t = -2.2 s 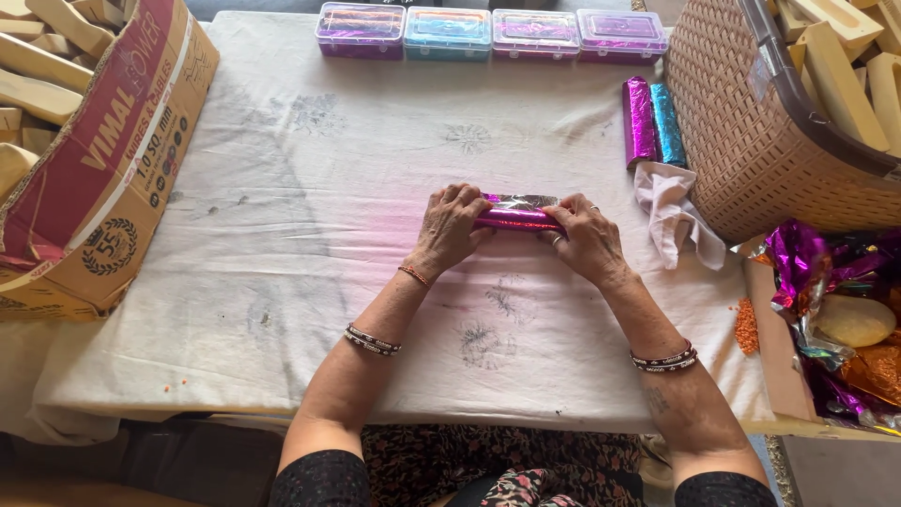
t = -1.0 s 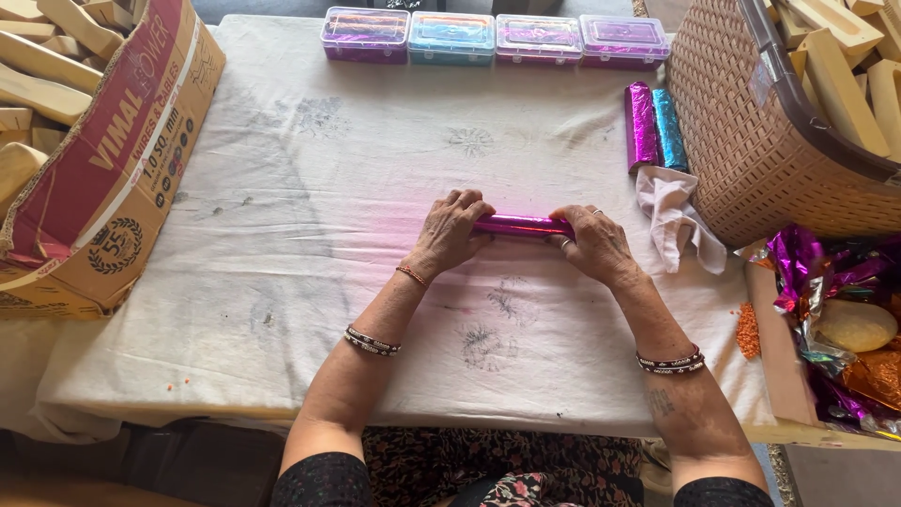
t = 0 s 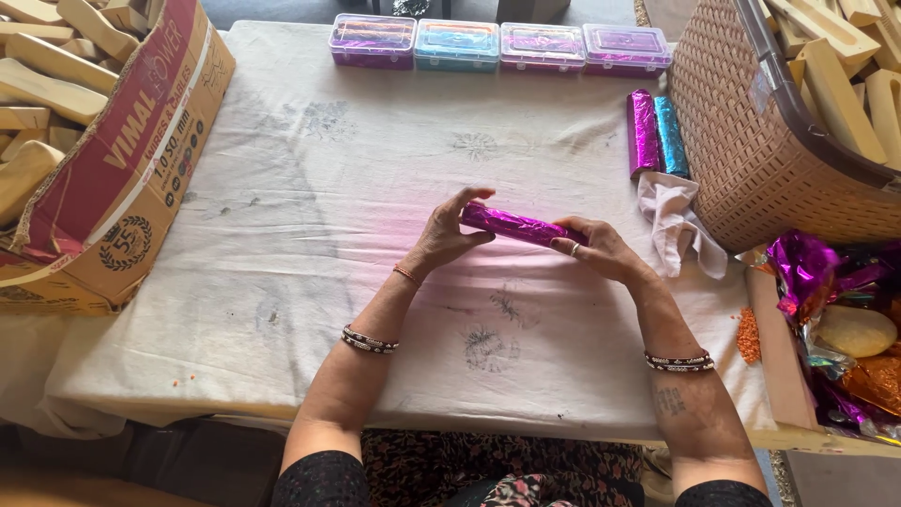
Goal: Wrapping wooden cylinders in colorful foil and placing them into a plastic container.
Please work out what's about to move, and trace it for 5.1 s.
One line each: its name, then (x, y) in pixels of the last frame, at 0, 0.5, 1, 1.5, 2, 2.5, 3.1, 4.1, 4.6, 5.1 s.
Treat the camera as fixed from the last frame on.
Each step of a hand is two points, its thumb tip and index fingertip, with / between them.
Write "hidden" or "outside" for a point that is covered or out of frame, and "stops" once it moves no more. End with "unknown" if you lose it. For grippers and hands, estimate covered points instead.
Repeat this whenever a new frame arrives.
magenta foil-wrapped wooden cylinder: (522, 228) (519, 226) (514, 228) (626, 123) (663, 117) (664, 143) stops
left hand: (497, 238)/(494, 197) (492, 226)/(493, 205) (487, 216)/(475, 208) (502, 249)/(510, 217) (503, 244)/(506, 226) (497, 241)/(500, 226) (472, 270)/(470, 252) unknown
right hand: (552, 245)/(550, 228) (550, 238)/(544, 220) (548, 245)/(544, 219) (631, 166)/(651, 152) (656, 147)/(674, 154) (587, 210)/(605, 193) (585, 244)/(592, 231) (586, 237)/(590, 224) (582, 235)/(587, 221) (581, 232)/(586, 218)

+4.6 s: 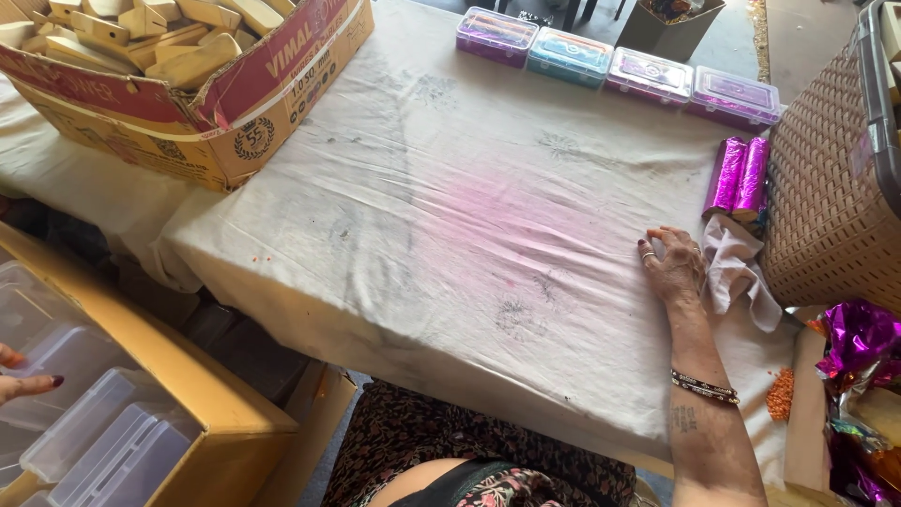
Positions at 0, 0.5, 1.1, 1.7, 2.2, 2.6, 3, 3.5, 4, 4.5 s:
pale pink cloth: (735, 269) (735, 269) (745, 271) (692, 215) (668, 199) (589, 197) (648, 204) (684, 190) (632, 200) (587, 203)
clear plastic hinged container: hidden hidden (559, 163) (607, 212) (610, 236) (619, 236) (608, 233) (609, 231) (603, 227) (613, 224)
right hand: (641, 244)/(650, 232) (641, 239)/(650, 229) (663, 236)/(679, 227) (675, 220)/(678, 212) (643, 217)/(657, 189) (561, 240)/(560, 202) (613, 224)/(626, 190) (633, 214)/(651, 179) (594, 220)/(593, 185) (558, 244)/(555, 207)

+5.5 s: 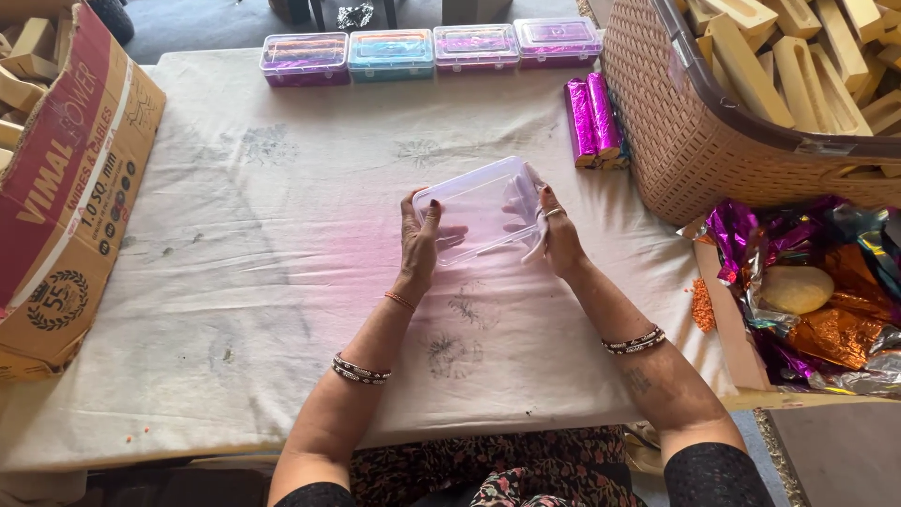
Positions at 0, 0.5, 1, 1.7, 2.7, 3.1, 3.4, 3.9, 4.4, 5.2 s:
pale pink cloth: (527, 211) (528, 208) (542, 182) (563, 185) (569, 182) (543, 207) (552, 211) (530, 215) (541, 191) (565, 189)
clear plastic hinged container: (476, 211) (472, 203) (514, 233) (506, 218) (525, 223) (487, 217) (501, 230) (473, 202) (498, 227) (513, 217)
left hand: (436, 202)/(425, 186) (432, 198)/(428, 192) (505, 257)/(485, 213) (455, 212)/(425, 183) (494, 239)/(474, 191) (448, 204)/(438, 186) (459, 208)/(450, 195) (433, 200)/(426, 196) (490, 235)/(473, 212) (467, 227)/(433, 184)
right hand: (548, 186)/(529, 165) (552, 188)/(528, 166) (574, 186)/(536, 176) (557, 185)/(550, 172) (574, 179)/(564, 162) (558, 187)/(530, 173) (572, 184)/(546, 169) (555, 193)/(526, 184) (551, 198)/(523, 184) (559, 190)/(553, 178)

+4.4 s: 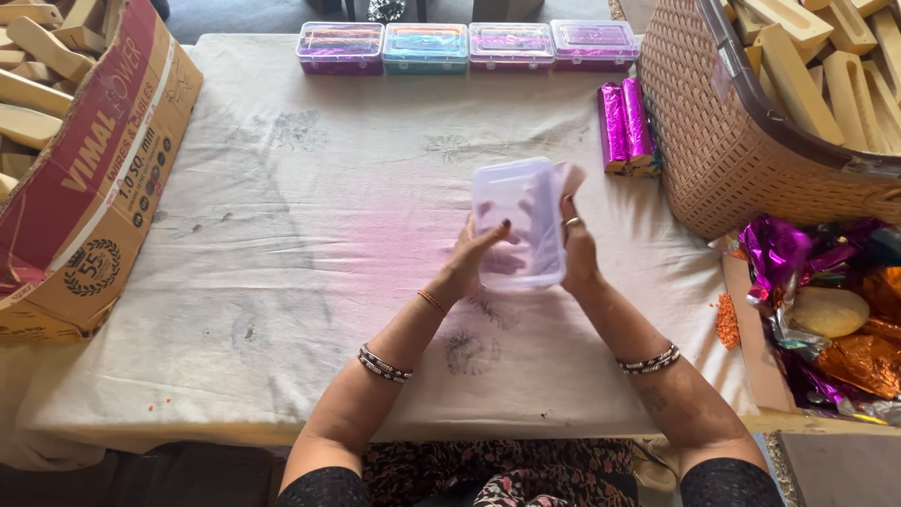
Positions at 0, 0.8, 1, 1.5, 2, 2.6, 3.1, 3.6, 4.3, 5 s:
pale pink cloth: (563, 190) (587, 190) (592, 186) (544, 188) (586, 197) (584, 187) (583, 197) (526, 229) (572, 190) (583, 183)
clear plastic hinged container: (517, 224) (533, 215) (543, 235) (540, 228) (531, 229) (542, 250) (540, 211) (475, 190) (525, 227) (536, 222)
left hand: (509, 231)/(492, 208) (487, 222)/(453, 177) (523, 267)/(501, 192) (523, 249)/(500, 196) (507, 240)/(490, 189) (500, 218)/(502, 202) (489, 214)/(472, 205) (470, 202)/(438, 191) (506, 241)/(470, 181) (524, 247)/(489, 185)
right hand: (573, 198)/(544, 183) (581, 191)/(576, 178) (583, 189)/(582, 181) (528, 215)/(534, 176) (595, 190)/(574, 172) (616, 180)/(582, 169) (613, 184)/(584, 165) (548, 209)/(522, 191) (572, 202)/(575, 192) (575, 185)/(573, 161)

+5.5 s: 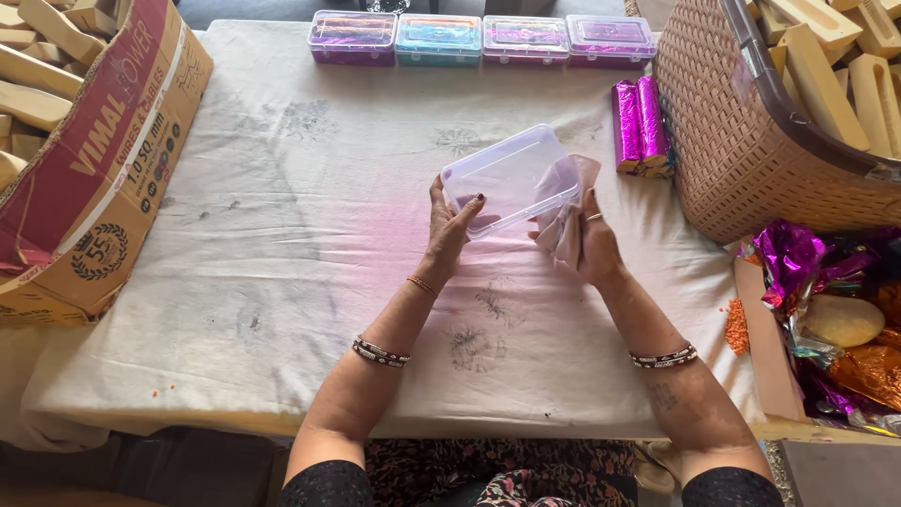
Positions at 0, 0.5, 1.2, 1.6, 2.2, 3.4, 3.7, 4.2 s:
pale pink cloth: (563, 207) (589, 216) (550, 231) (544, 232) (548, 234) (556, 228) (542, 216) (563, 237)
clear plastic hinged container: (510, 182) (545, 226) (500, 204) (490, 196) (498, 196) (545, 211) (546, 206) (481, 197)
left hand: (483, 199)/(447, 168) (511, 226)/(492, 179) (463, 192)/(454, 185) (460, 193)/(429, 159) (487, 208)/(440, 157) (503, 222)/(485, 193) (513, 243)/(500, 191) (416, 171)/(414, 190)
right hand: (597, 189)/(558, 183) (624, 177)/(572, 170) (553, 212)/(560, 174) (542, 215)/(554, 185) (557, 205)/(562, 191) (558, 207)/(562, 201) (535, 219)/(539, 208) (564, 209)/(571, 195)

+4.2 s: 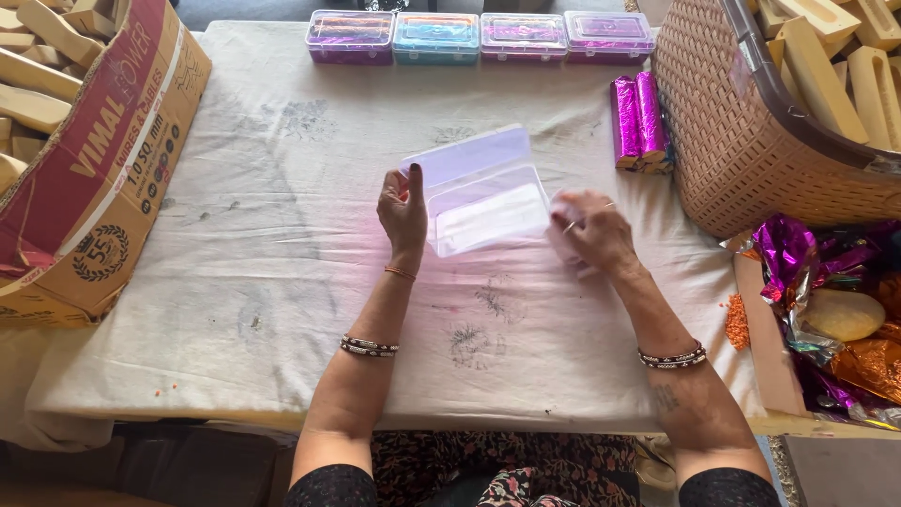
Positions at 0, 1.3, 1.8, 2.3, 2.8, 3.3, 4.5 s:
pale pink cloth: (565, 234) (563, 203) (538, 203) (559, 195) (489, 236) (527, 227) (511, 249)
clear plastic hinged container: (481, 194) (501, 196) (525, 214) (528, 216) (515, 194) (526, 200) (521, 194)
left hand: (416, 169)/(415, 188) (460, 185)/(470, 181) (487, 197)/(496, 179) (484, 202)/(484, 200) (462, 194)/(482, 183) (483, 201)/(491, 191) (475, 193)/(486, 186)
right hand: (566, 206)/(572, 191) (562, 205)/(562, 200) (520, 248)/(514, 214) (556, 214)/(557, 194) (493, 264)/(487, 248) (521, 225)/(530, 220) (515, 254)/(500, 252)

